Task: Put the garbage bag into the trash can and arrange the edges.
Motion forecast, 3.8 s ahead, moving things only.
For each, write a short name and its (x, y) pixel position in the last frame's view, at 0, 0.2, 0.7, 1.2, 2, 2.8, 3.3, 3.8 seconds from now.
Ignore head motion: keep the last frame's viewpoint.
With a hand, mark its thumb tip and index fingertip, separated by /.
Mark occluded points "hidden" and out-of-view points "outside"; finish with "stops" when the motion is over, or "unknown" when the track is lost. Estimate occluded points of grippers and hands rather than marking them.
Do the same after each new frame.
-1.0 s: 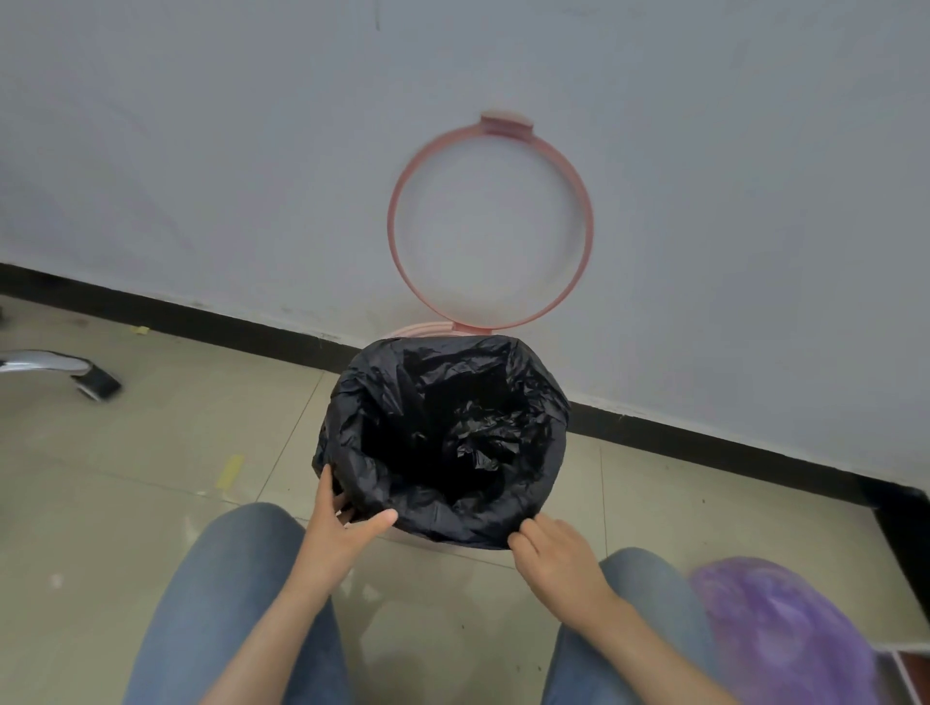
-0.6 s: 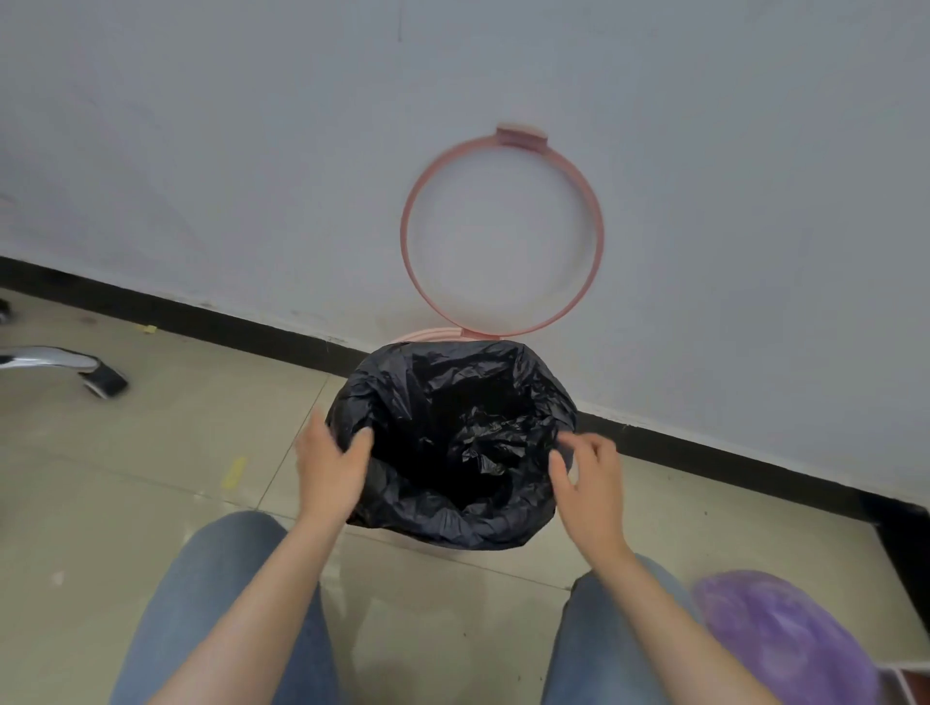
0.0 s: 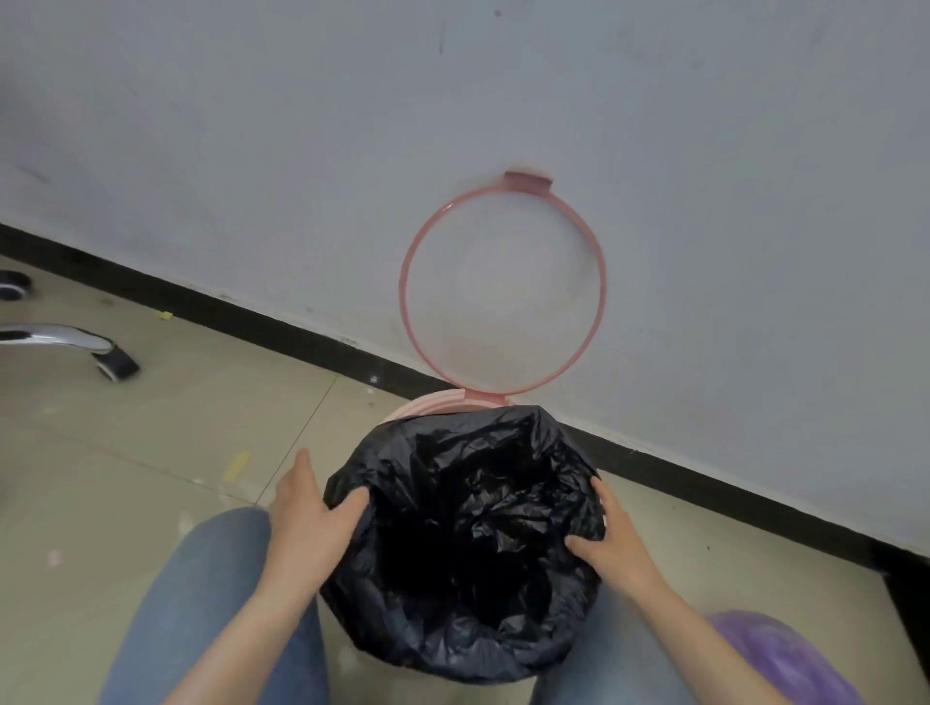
black garbage bag: (465, 542) (461, 545) (469, 549) (463, 538) (464, 535) (476, 530) (477, 526) (470, 539)
left hand: (359, 485)/(305, 444) (392, 408)/(398, 405) (421, 439)/(419, 425) (399, 387)/(401, 389) (381, 371)/(379, 387) (388, 464)/(386, 403) (381, 464)/(386, 403) (405, 470)/(373, 402)
right hand: (562, 537)/(582, 475) (560, 421)/(560, 410) (524, 411)/(517, 413) (542, 413)/(529, 422) (588, 401)/(575, 397) (450, 579)/(447, 557) (395, 536)/(400, 515) (552, 449)/(563, 414)

